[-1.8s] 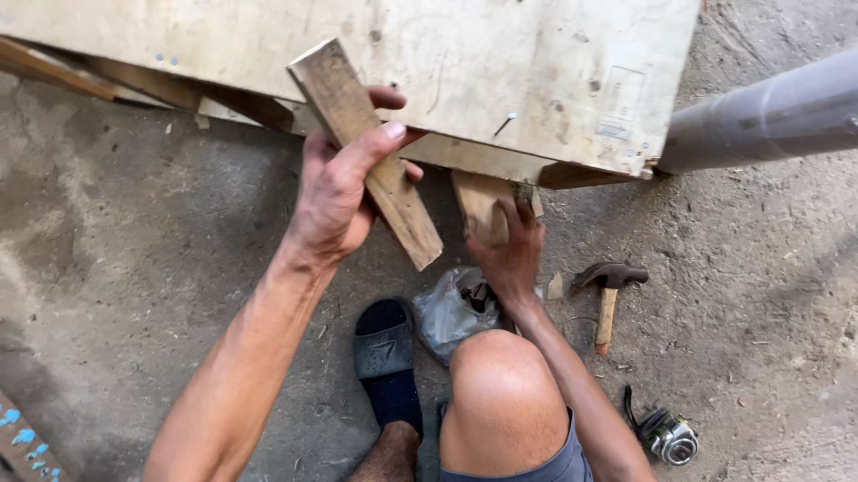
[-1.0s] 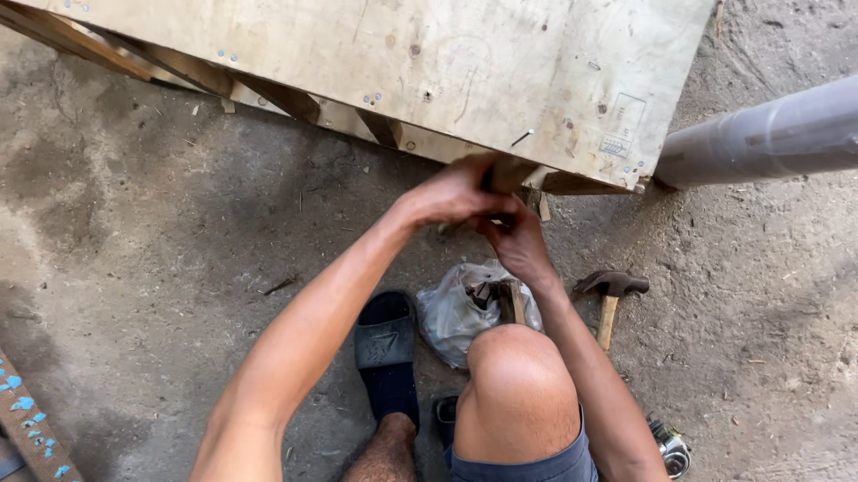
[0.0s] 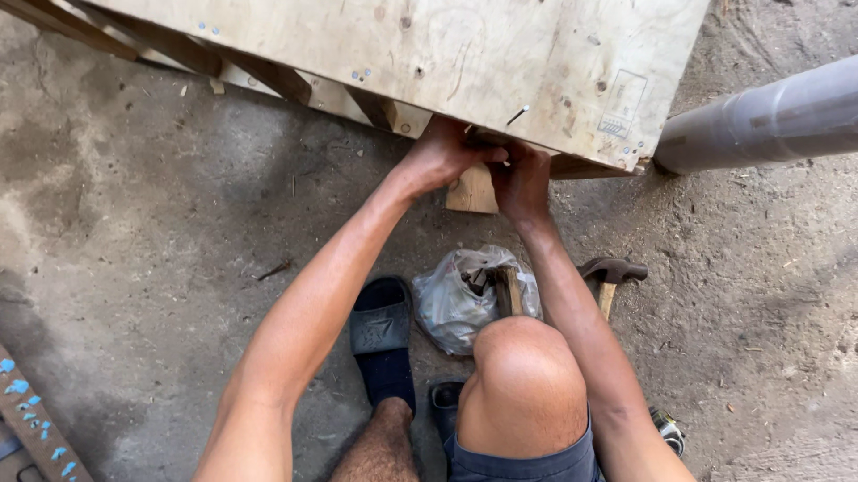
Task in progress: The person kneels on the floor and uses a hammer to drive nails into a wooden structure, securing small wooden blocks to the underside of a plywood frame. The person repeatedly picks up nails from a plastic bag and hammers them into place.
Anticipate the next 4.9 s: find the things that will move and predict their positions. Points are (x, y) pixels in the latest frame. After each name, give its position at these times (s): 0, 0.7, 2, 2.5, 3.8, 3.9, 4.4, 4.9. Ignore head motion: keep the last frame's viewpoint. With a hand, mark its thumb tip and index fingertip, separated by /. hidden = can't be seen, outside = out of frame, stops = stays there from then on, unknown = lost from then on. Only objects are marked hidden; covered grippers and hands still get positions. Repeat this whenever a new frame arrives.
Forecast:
short wooden slat: (485, 138) (465, 126) (466, 122) (468, 124) (458, 130) stops
claw hammer: (607, 291) (607, 291) (607, 291) (607, 291) (663, 295) (666, 264) (624, 144) (698, 186)
left hand: (507, 160)/(502, 121) (499, 137)/(501, 115) (493, 131)/(496, 122) (494, 131)/(497, 125) (485, 132)/(492, 128) (487, 134)/(493, 130) (484, 130)/(491, 125) (484, 125)/(491, 125)
right hand: (488, 149)/(484, 135) (486, 140)/(492, 135) (489, 144)/(492, 136) (490, 144)/(492, 135) (650, 325)/(639, 312) (662, 309)/(667, 276) (627, 204)/(665, 138) (678, 231)/(754, 156)

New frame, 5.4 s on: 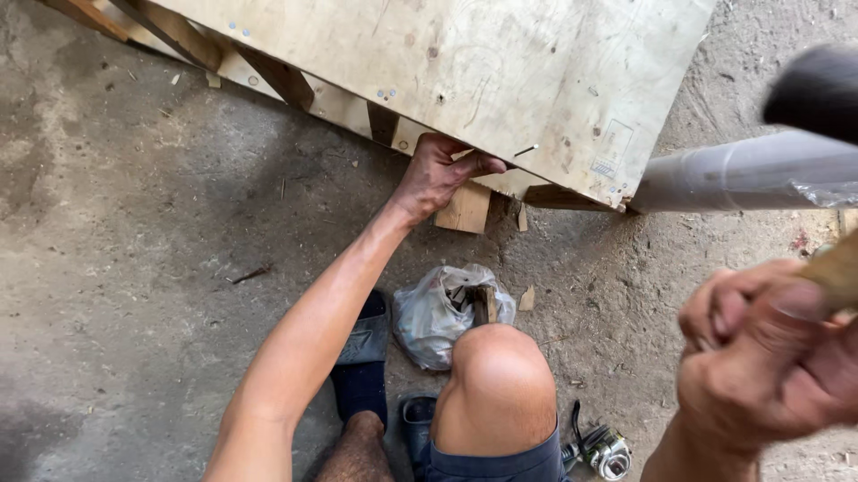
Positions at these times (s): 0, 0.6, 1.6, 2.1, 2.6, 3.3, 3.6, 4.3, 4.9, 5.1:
short wooden slat: (464, 155) (473, 157) (467, 162) (484, 159) (486, 163) (481, 166) (482, 165) (482, 163) (478, 161) (483, 153)
claw hammer: (834, 201) (850, 321) (585, 200) (630, 199) (606, 201) (572, 205) (566, 209) (573, 210) (569, 162) (571, 158)
left hand: (492, 159)/(498, 159) (497, 167)/(504, 165) (490, 170)/(496, 159) (466, 173)/(466, 152) (463, 178)/(464, 154) (460, 171)/(465, 147) (457, 170)/(463, 148) (458, 172)/(472, 142) (459, 167)/(460, 152) (445, 169)/(445, 138)
right hand: (719, 275)/(782, 233) (638, 259)/(679, 219) (574, 237)/(590, 187) (611, 238)/(641, 186) (660, 258)/(670, 216) (587, 232)/(579, 240) (639, 248)/(616, 258) (667, 267)/(639, 292) (562, 188)/(564, 221) (560, 174)/(561, 204)

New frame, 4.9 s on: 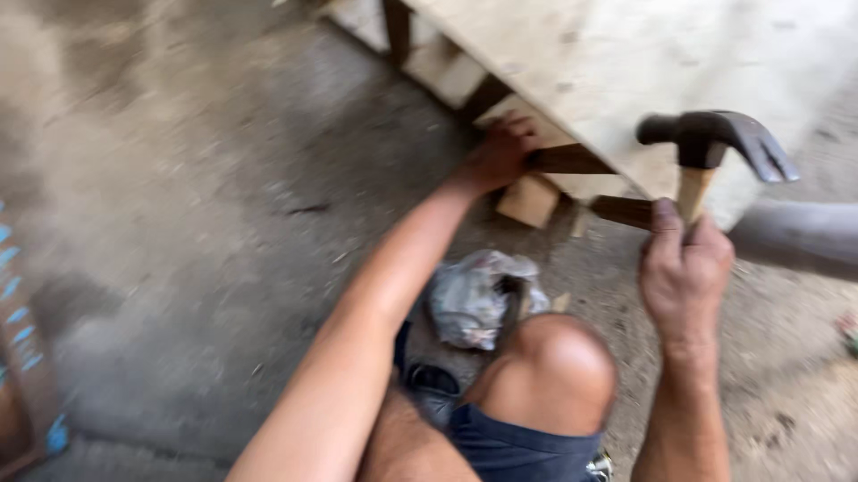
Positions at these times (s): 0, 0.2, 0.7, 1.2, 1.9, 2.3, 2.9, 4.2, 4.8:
claw hammer: (696, 181) (698, 177) (694, 173) (675, 179) (684, 184) (691, 181) (690, 173) (803, 199) (727, 194)
steel nail: hidden hidden hidden hidden hidden (662, 153) (682, 104) (627, 112) (627, 112)
left hand: (532, 164)/(538, 150) (519, 162)/(528, 132) (432, 221)/(434, 216) (494, 282)/(494, 280) (498, 279)/(505, 270) (584, 184)/(593, 171) (613, 124)/(632, 113) (589, 138)/(594, 125) (539, 158)/(544, 143)
right hand: (664, 206)/(655, 239) (663, 192)/(652, 222) (661, 195)/(643, 210) (645, 195)/(627, 208) (657, 195)/(642, 217) (659, 195)/(640, 205) (661, 196)/(647, 216) (744, 231)/(720, 265) (692, 233)/(677, 253)

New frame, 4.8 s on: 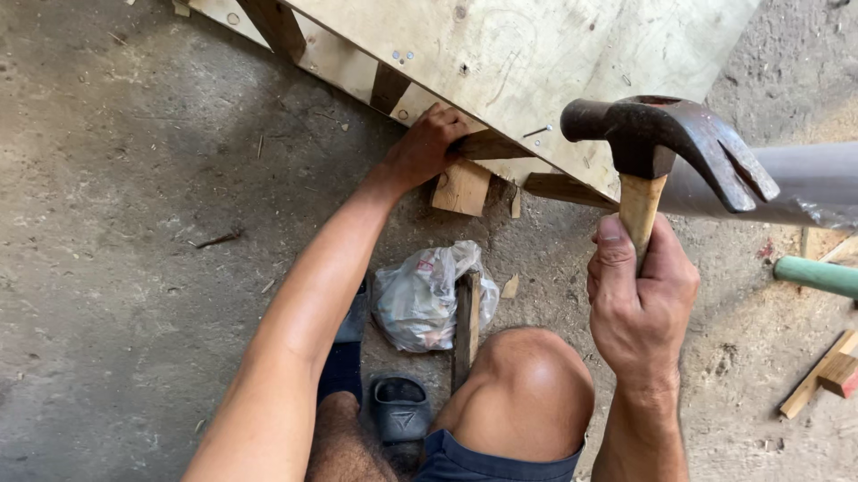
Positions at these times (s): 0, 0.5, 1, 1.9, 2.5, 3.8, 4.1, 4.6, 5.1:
short wooden slat: (489, 146) (502, 151) (496, 146) (495, 159) (498, 146) (514, 152) (525, 142) (653, 33) outside
claw hammer: (641, 191) outside (651, 207) (639, 213) hidden (575, 325) (575, 315) stops
plywood frame with wooden slats: (496, 60) (496, 60) (496, 60) (496, 60) (496, 60) (496, 60) (505, 32) (532, 29) outside
flat light wooden block: (463, 189) (463, 189) (463, 189) (463, 189) (463, 189) (463, 189) (463, 189) (508, 211) (585, 247)
left hand: (465, 154)/(468, 138) (469, 153)/(471, 141) (465, 152)/(469, 139) (466, 149)/(467, 140) (466, 148)/(468, 138) (434, 123)/(383, 85) (454, 78)/(433, 63) outside outside
right hand: (613, 234)/(603, 253) (633, 245)/(613, 249) (606, 236)/(596, 242) (632, 248)/(603, 259) (604, 250)/(601, 262) (551, 312)/(554, 315) (489, 253)/(508, 241) (490, 244)/(530, 215) (573, 105)/(525, 94)

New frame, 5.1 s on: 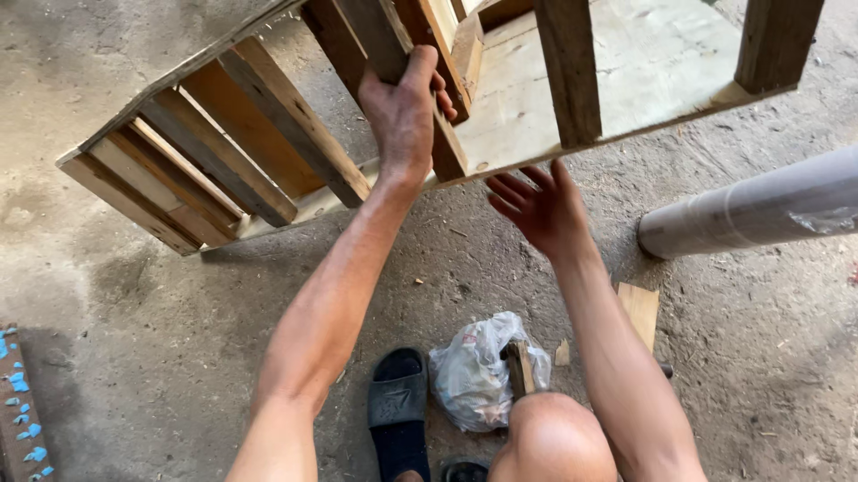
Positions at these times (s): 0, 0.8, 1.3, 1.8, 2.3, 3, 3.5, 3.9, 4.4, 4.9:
plywood frame with wooden slats: (442, 107) outside (61, 25) (157, 136) (215, 132) (404, 154) stops
plastic bag of nails: (483, 372) (483, 372) (483, 372) (483, 372) (483, 372) (483, 372) (526, 314) (483, 322) (497, 274) (489, 272)
long dark wooden stick: (520, 370) (520, 370) (520, 370) (520, 370) (520, 370) (520, 370) (558, 412) (579, 437) (595, 444) (571, 394)
left hand: (423, 46)/(426, 56) outside (64, 135)/(109, 90) (257, 191)/(284, 152) (271, 194)/(307, 164) (348, 290)/(347, 308) (524, 304)/(528, 295) (485, 325)/(505, 309) (494, 280)/(490, 272) (493, 325)/(505, 320)
right hand: (554, 164)/(516, 165) outside/(441, 11) outside (203, 31)/(239, 23) (241, 78)/(276, 74) (494, 234)/(494, 224) (533, 364)/(560, 338) (558, 366)/(589, 345) (579, 386)/(596, 367) (538, 329)/(562, 314)

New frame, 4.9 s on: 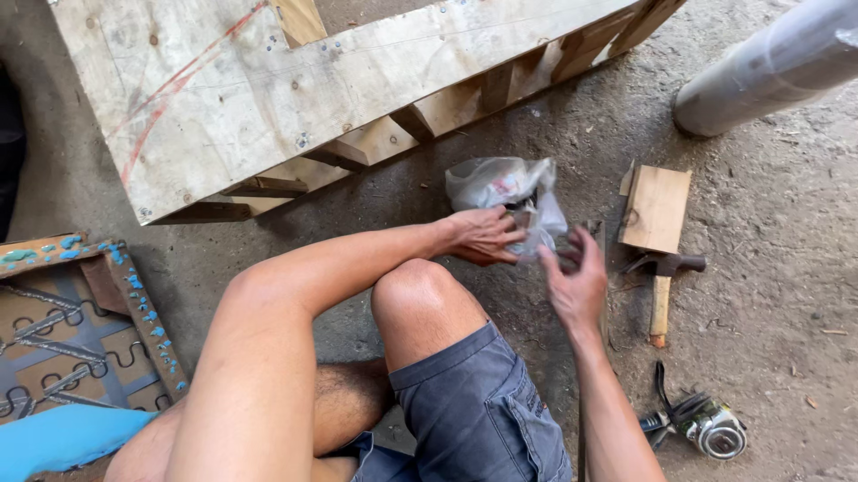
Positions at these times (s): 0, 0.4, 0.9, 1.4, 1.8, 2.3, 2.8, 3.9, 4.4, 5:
plastic bag of nails: (507, 204) (484, 232) (473, 219) (469, 222) (467, 227) (466, 244) (469, 232) (471, 240) (469, 233) (473, 222)
bunch of dark nails: hidden hidden hidden hidden hidden (528, 208) (549, 169) stops
left hand: (500, 256)/(515, 249) (485, 249)/(484, 234) (489, 248)/(491, 240) (488, 243)/(487, 239) (487, 233)/(491, 230) (516, 214)/(521, 208) (510, 119)/(489, 121) (512, 169)/(496, 154) (494, 240)/(503, 231) (498, 258)/(504, 245)
right hand: (542, 252)/(580, 232) (527, 267)/(545, 246) (516, 247)/(530, 216) (511, 266)/(518, 247) (511, 264)/(520, 252) stops

